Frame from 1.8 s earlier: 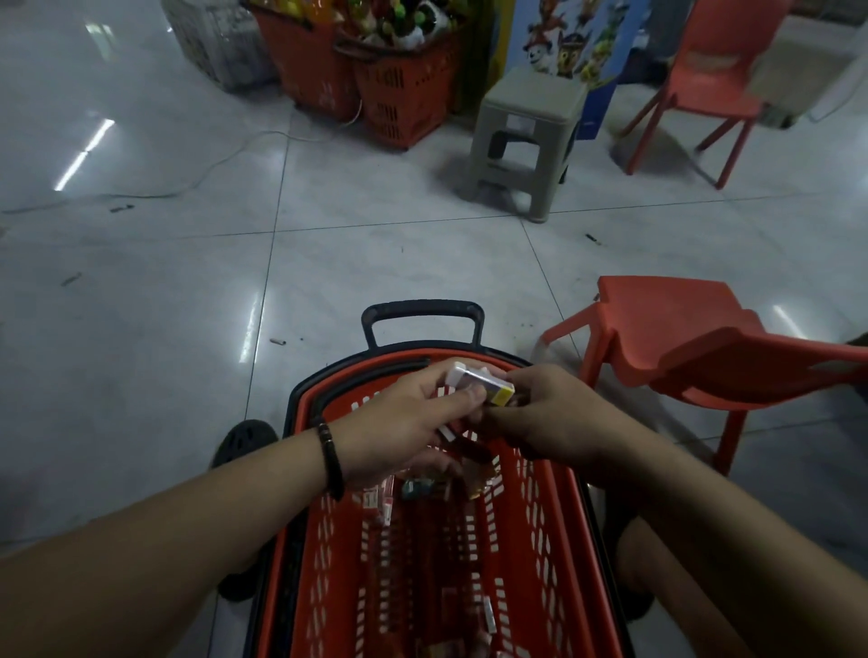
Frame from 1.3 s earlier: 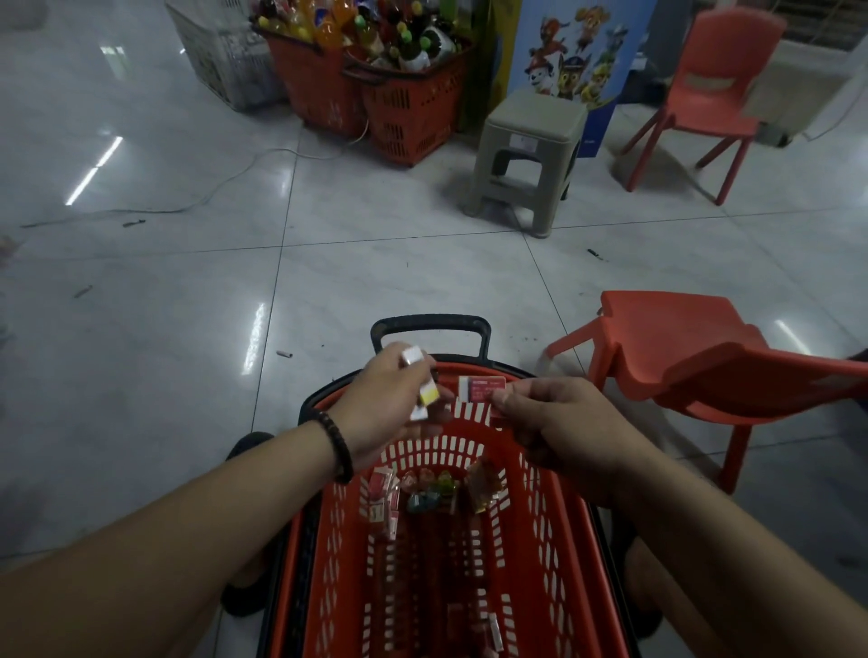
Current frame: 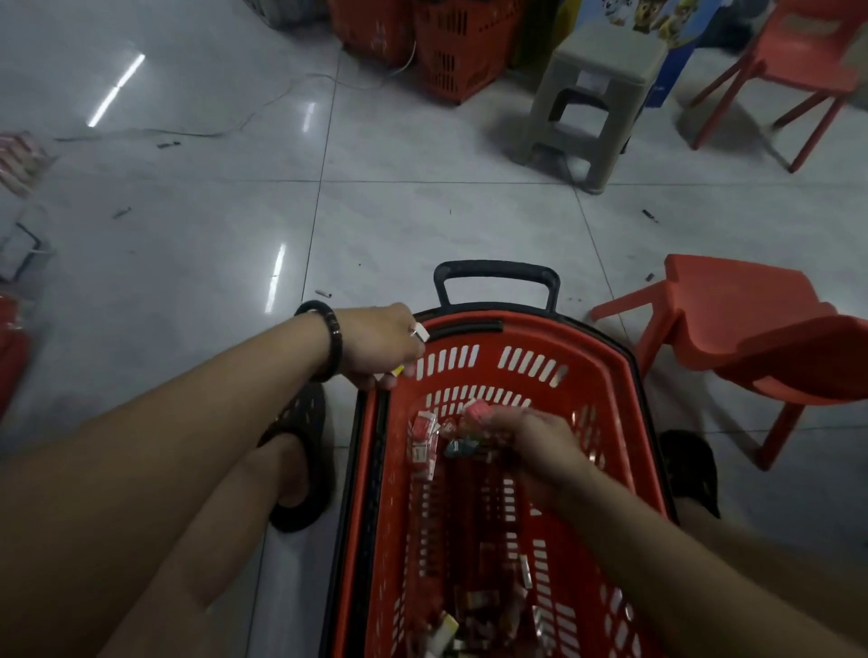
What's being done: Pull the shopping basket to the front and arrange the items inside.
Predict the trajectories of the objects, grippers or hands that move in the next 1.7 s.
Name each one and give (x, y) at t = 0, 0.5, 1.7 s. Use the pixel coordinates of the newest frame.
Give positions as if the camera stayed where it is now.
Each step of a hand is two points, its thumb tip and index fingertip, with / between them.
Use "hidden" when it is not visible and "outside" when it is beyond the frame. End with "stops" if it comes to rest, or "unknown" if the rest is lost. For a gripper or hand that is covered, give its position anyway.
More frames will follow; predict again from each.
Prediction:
small clear packs with white and yellow ends: (410, 350) (402, 372) (429, 368)
red and white eraser: (477, 411) (420, 454) (415, 440)
left hand: (426, 343)/(421, 344) (415, 371)/(417, 365) (445, 361)/(455, 341)
right hand: (480, 421)/(475, 424) (413, 466)/(416, 470) (468, 413)/(455, 417)

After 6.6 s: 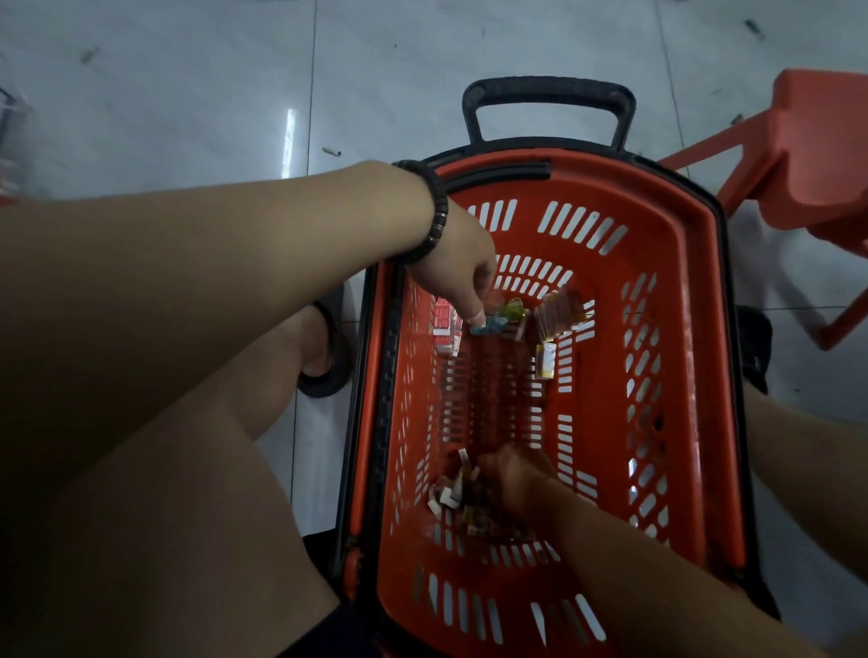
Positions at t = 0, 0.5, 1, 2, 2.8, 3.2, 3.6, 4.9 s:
small clear packs with white and yellow ends: hidden hidden hidden (640, 198) (454, 208) (428, 210) (444, 212) hidden
red and white eraser: hidden hidden hidden hidden (497, 294) (450, 281) (448, 296) (448, 296)

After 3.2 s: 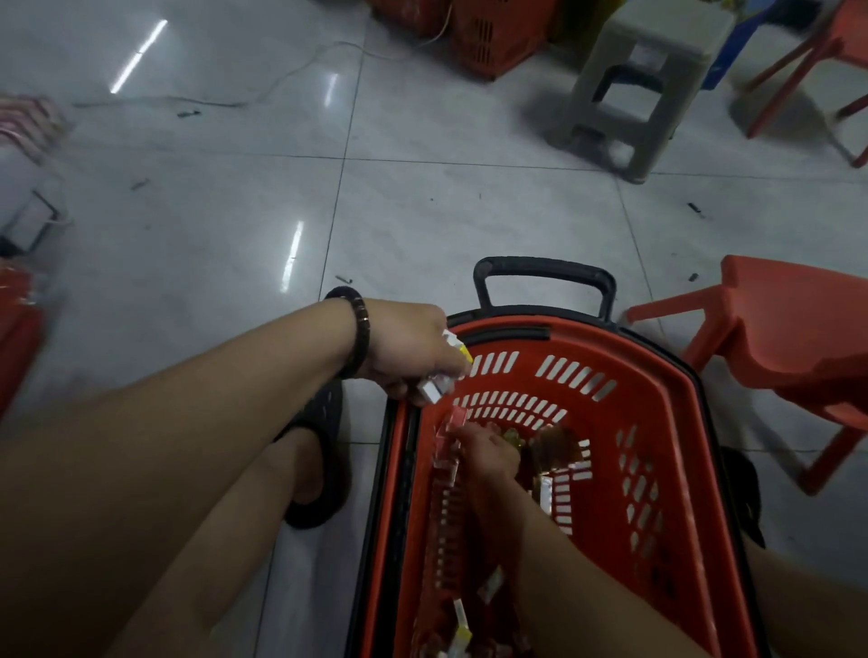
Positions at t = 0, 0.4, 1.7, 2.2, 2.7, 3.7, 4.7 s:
small clear packs with white and yellow ends: (445, 368) (459, 369) hidden hidden (548, 491) stops
left hand: (469, 364)/(452, 385) (480, 362)/(480, 355) (540, 440)/(500, 439) (520, 445)/(494, 432) (520, 476)/(502, 462) (491, 536)/(483, 510) (516, 522)/(498, 506)
right hand: (449, 429)/(454, 432) (492, 404)/(481, 410) unknown

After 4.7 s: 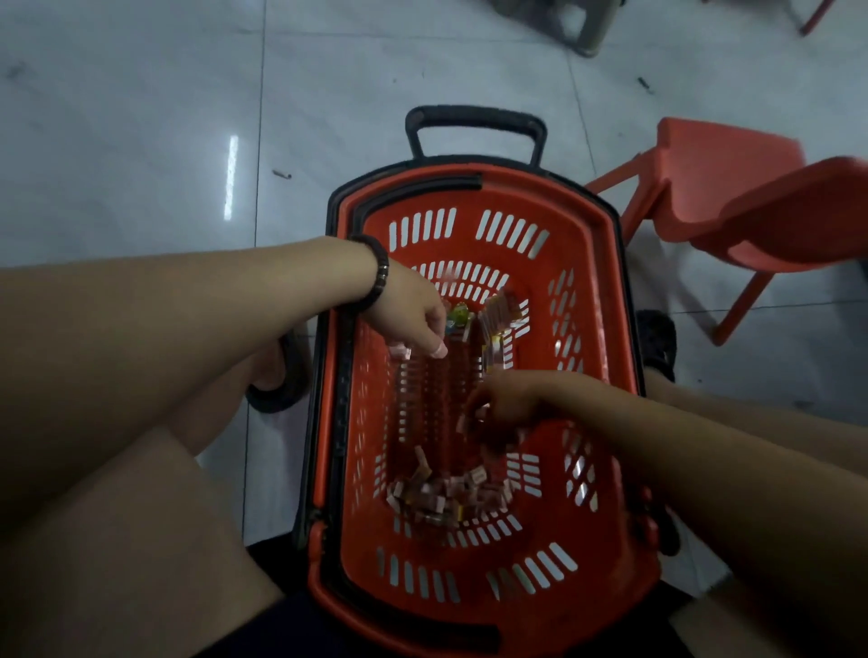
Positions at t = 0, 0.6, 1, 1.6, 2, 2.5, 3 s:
small clear pack with a yellow end: hidden (534, 306) (530, 252) (504, 241) (489, 234) (377, 254) (374, 269)
red and white erasers with barcode labels: hidden (534, 263) (561, 211) (550, 197) (517, 213) (434, 306) (408, 368)
left hand: (452, 351)/(439, 347) (518, 248)/(518, 245) (539, 226)/(536, 235) (519, 208)/(512, 224) (500, 201)/(497, 218) (405, 231)/(396, 235) (403, 245)/(391, 249)
right hand: (482, 435)/(465, 426) (545, 281)/(533, 282) (576, 220)/(565, 197) (575, 178)/(576, 169) (542, 203)/(542, 178) (444, 301)/(437, 310) (397, 373)/(392, 376)

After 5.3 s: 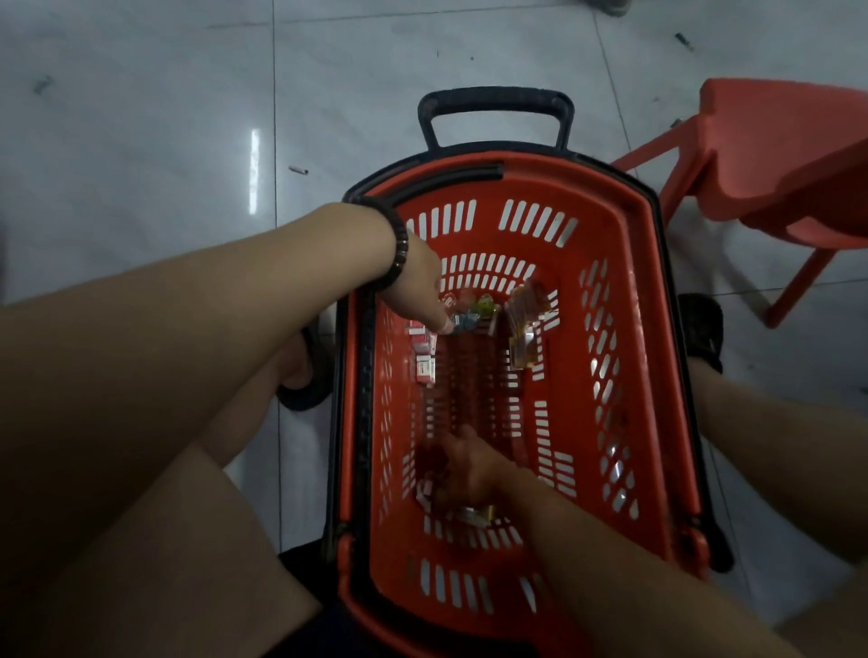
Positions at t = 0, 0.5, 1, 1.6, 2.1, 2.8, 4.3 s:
bunch of clear packs with yellow ends: hidden hidden hidden (524, 306) (520, 249) (528, 222) hidden
right hand: (427, 506)/(423, 445) (429, 503)/(418, 473) (441, 500)/(433, 474) (521, 336)/(516, 273) (567, 253)/(580, 203) (605, 195)/(603, 190) (654, 207)/(644, 223)

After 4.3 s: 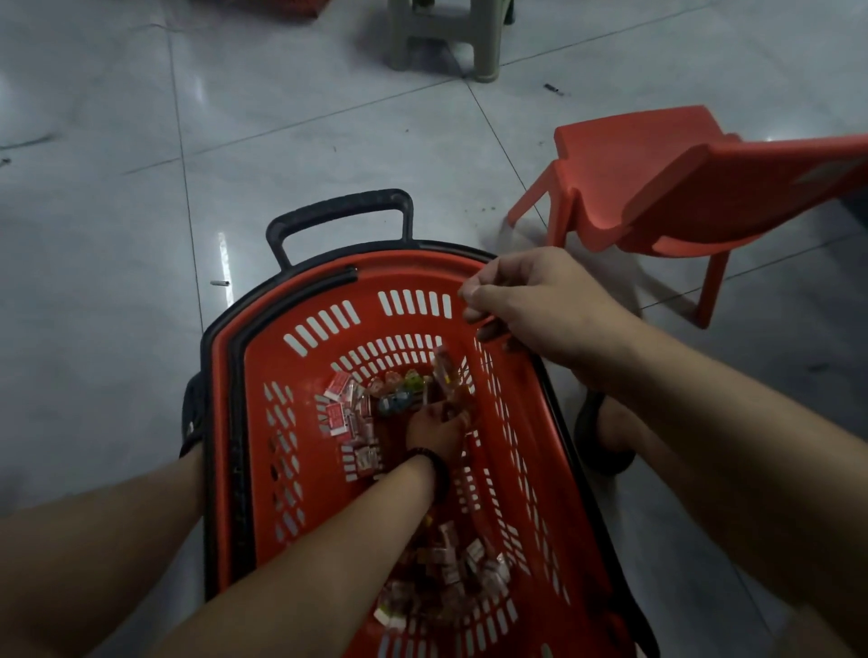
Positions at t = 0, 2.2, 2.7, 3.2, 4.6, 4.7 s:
handful of red and white erasers: hidden hidden (411, 471) (354, 375) (297, 396) (292, 391)
right hand: (471, 283)/(468, 299) (448, 619)/(464, 588) (388, 468)/(391, 458) (356, 400)/(338, 320) (307, 345)/(310, 330) (282, 384)/(287, 369)

